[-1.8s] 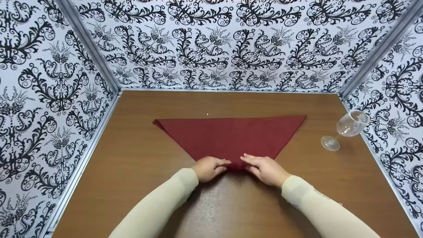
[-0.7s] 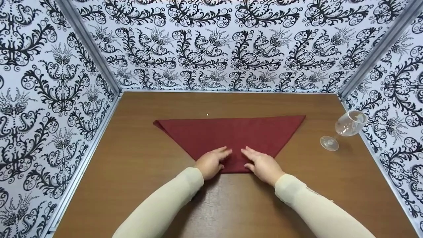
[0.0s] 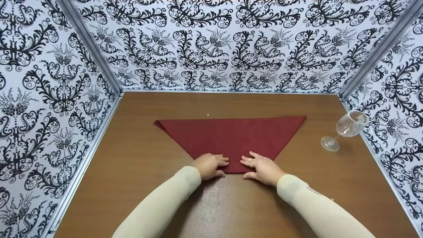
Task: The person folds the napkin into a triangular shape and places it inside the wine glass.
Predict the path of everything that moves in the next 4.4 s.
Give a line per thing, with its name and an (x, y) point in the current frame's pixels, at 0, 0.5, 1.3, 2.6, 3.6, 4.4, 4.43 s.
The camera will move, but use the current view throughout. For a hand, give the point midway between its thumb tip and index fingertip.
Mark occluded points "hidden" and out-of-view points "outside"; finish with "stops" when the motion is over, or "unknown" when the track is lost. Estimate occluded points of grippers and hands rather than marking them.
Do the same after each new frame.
left hand: (229, 171) (228, 165) (225, 161) (228, 165) stops
right hand: (243, 172) (242, 165) (240, 164) (244, 167) (241, 157) (242, 161) (242, 161)

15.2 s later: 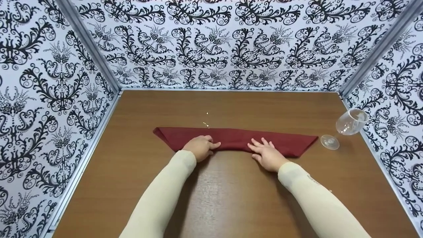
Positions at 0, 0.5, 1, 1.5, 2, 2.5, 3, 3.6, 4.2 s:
left hand: (219, 151) (218, 150) (219, 148) (216, 148) (213, 146) (213, 145) (216, 150) stops

